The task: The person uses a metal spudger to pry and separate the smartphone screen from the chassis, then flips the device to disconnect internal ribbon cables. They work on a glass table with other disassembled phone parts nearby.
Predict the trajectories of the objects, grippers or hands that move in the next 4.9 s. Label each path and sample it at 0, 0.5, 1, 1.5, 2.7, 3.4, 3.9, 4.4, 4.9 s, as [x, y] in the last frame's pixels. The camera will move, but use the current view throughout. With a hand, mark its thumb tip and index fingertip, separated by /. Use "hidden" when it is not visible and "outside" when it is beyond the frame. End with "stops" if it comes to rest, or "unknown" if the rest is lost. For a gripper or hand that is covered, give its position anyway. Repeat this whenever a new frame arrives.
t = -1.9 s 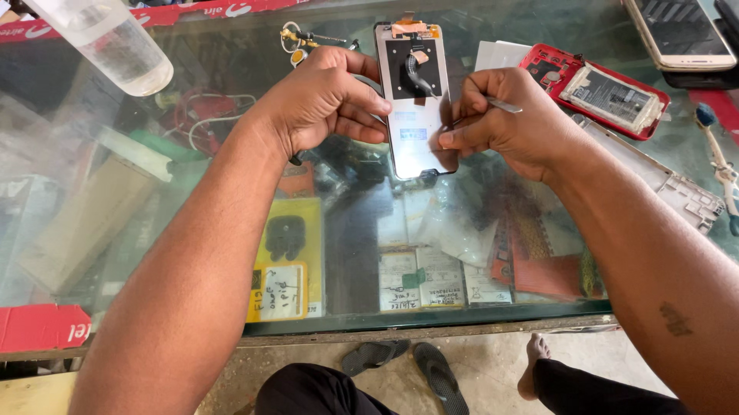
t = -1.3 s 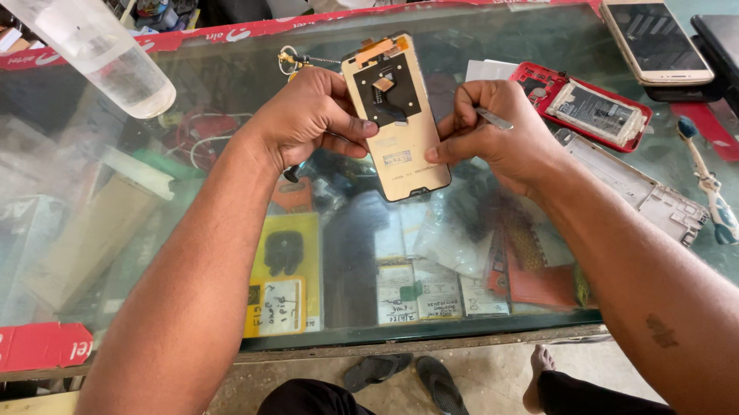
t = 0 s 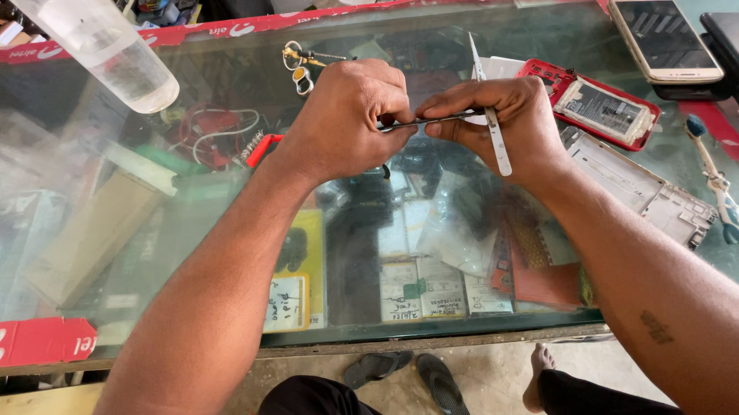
smartphone display panel with ribbon cable: [423, 121] [427, 105] [425, 110] [441, 104] [427, 125] [427, 123] [421, 122] [416, 119] [411, 115]
metal tweezers (spudger): [488, 106] [510, 91] [507, 92] [517, 86] [508, 93] [507, 92] [491, 103] [486, 102] [482, 101]
left hand: [410, 131]/[400, 127] [418, 129]/[409, 99] [417, 122]/[398, 107] [396, 123]/[400, 103] [379, 134]/[398, 127] [387, 138]/[396, 128] [408, 145]/[403, 132] [404, 131]/[413, 115] [394, 129]/[409, 113]
right hand: [431, 132]/[430, 117] [442, 110]/[445, 99] [442, 117]/[448, 108] [451, 109]/[455, 96] [445, 123]/[452, 112] [444, 123]/[453, 112] [431, 136]/[435, 121] [428, 137]/[430, 116] [434, 126]/[425, 108]

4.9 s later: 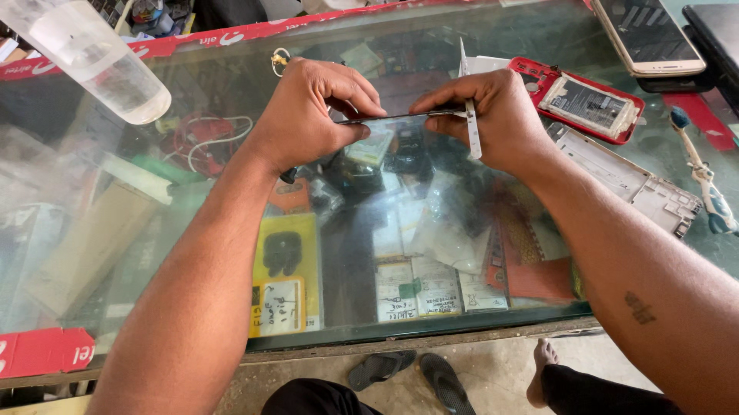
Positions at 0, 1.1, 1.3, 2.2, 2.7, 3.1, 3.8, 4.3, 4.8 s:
smartphone display panel with ribbon cable: [400, 116] [403, 116] [403, 113] [401, 127] [401, 130] [400, 133] [390, 130] [388, 136] [393, 121]
left hand: [382, 131]/[396, 115] [395, 133]/[401, 111] [389, 119]/[395, 108] [390, 133]/[384, 134] [397, 135]/[393, 134] [397, 136]/[395, 136] [399, 107]/[396, 99] [401, 112]/[396, 104] [397, 126]/[392, 125]
right hand: [423, 126]/[414, 110] [425, 117]/[416, 104] [425, 121]/[419, 106] [415, 136]/[421, 124] [417, 141]/[421, 126] [414, 141]/[420, 128] [425, 109]/[423, 96] [418, 118]/[419, 100] [416, 126]/[426, 113]

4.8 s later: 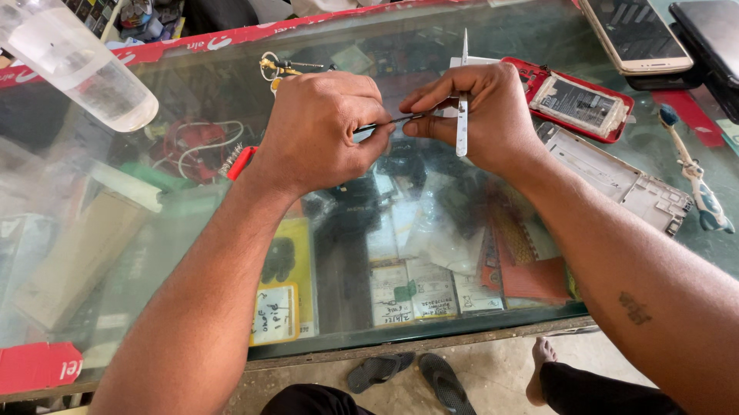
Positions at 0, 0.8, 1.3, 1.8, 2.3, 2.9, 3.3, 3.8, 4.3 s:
smartphone display panel with ribbon cable: [383, 123] [385, 126] [385, 124] [375, 111] [370, 122] [368, 120] [366, 123] [368, 124] [385, 104]
metal tweezers (spudger): [463, 95] [462, 98] [463, 101] [471, 88] [471, 84] [459, 98] [452, 99] stops
left hand: [387, 128]/[383, 127] [384, 132]/[378, 131] [382, 131]/[375, 130] [381, 117]/[376, 111] [372, 98]/[368, 103] [365, 89]/[360, 96] [365, 91]/[360, 100] [366, 92]/[363, 100] [393, 120]/[390, 66]
right hand: [407, 128]/[416, 114] [406, 130]/[420, 121] [411, 132]/[412, 117] [417, 101]/[420, 93] [419, 108]/[416, 86] [418, 130]/[416, 105] [411, 133]/[413, 107] [415, 141]/[411, 111] [433, 88]/[430, 75]

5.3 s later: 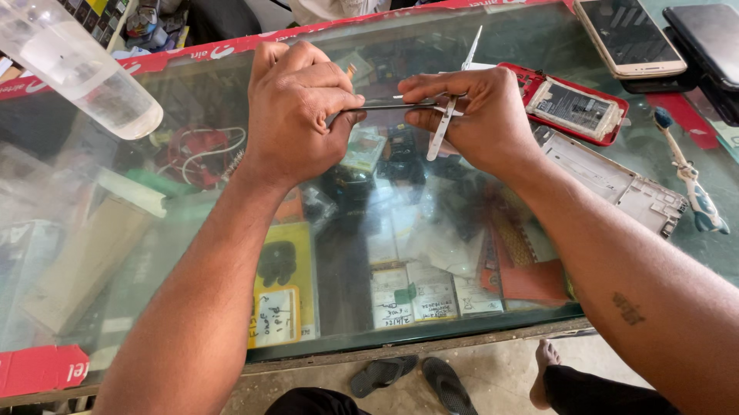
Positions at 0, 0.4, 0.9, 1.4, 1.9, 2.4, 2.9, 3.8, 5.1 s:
smartphone display panel with ribbon cable: [387, 107] [387, 113] [388, 123] [384, 119] [381, 118] [380, 119] [382, 123] [379, 121] [377, 110]
left hand: [358, 106]/[364, 106] [373, 121]/[370, 115] [382, 130]/[375, 129] [386, 125]/[381, 120] [378, 120]/[378, 118] [381, 118]/[379, 121] [387, 125]/[378, 126] [374, 126]/[373, 123] [295, 46]/[308, 47]
right hand: [410, 119]/[403, 94] [406, 116]/[401, 96] [399, 124]/[393, 105] [402, 119]/[399, 102] [402, 121]/[401, 107] [401, 122]/[399, 108] [398, 125]/[395, 109] [408, 126]/[405, 106] [412, 105]/[411, 94]

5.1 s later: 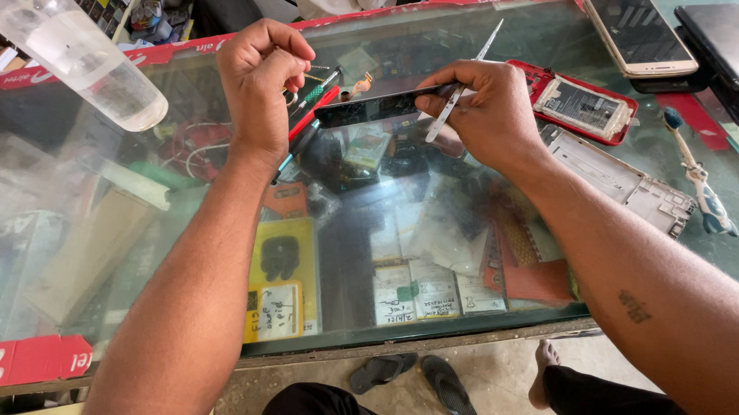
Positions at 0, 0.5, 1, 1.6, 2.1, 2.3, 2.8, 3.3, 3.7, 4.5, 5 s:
smartphone display panel with ribbon cable: [383, 106] [383, 106] [383, 108] [383, 115] [392, 112] [394, 113] [401, 86] [357, 93] [374, 147] [402, 193] [412, 232]
metal tweezers (spudger): [462, 84] [462, 84] [461, 84] [461, 85] [468, 83] [471, 82] [497, 66] [476, 78] [466, 96] [467, 103] [450, 121]
left hand: [303, 39]/[316, 40] [307, 43]/[320, 46] [316, 56]/[331, 58] [323, 59]/[334, 61] [330, 58]/[328, 51] [337, 56]/[336, 49] [360, 66]/[369, 83] [319, 40]/[308, 18] [374, 80]/[369, 68] [375, 129]/[400, 113] [383, 171]/[398, 159]
right hand: [419, 101]/[418, 90] [418, 102]/[418, 89] [418, 104]/[417, 90] [413, 111]/[417, 93] [421, 106]/[425, 91] [422, 106]/[423, 88] [442, 81]/[443, 65] [444, 109]/[436, 94] [419, 101]/[447, 108] [416, 137]/[451, 122] [411, 143]/[442, 144]

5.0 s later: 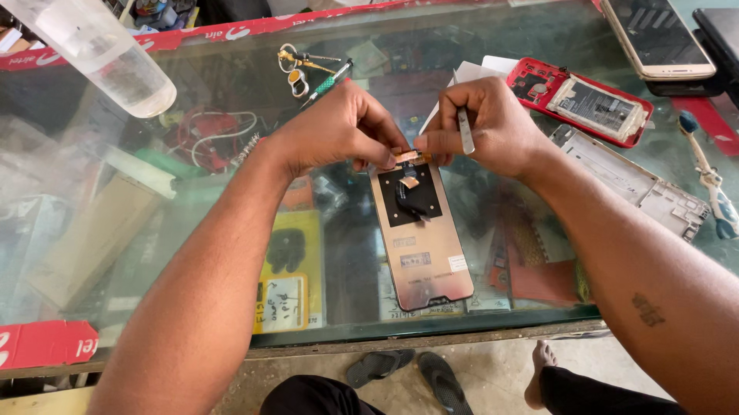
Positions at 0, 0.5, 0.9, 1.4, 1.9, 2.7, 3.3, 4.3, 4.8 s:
smartphone display panel with ribbon cable: [420, 228] [424, 242] [426, 243] [426, 243] [433, 252] [435, 253] [437, 251] [432, 252] [431, 251]
metal tweezers (spudger): [462, 118] [510, 82] [512, 74] [517, 96] [517, 178] [519, 215] [495, 207] [500, 193] [494, 185]
left hand: [393, 166]/[408, 154] [380, 184]/[397, 157] [382, 172]/[404, 156] [378, 189]/[407, 159] [379, 207]/[399, 176] [384, 210]/[394, 179] [388, 206]/[389, 178] [385, 205]/[388, 180] [381, 209]/[388, 183]
right hand: [421, 139]/[453, 140] [518, 26]/[445, 75] [467, 67]/[462, 76] [464, 118]/[454, 128] [451, 191]/[446, 183] [450, 205]/[457, 191] [442, 207]/[441, 189] [433, 201]/[432, 193] [437, 191]/[438, 185]

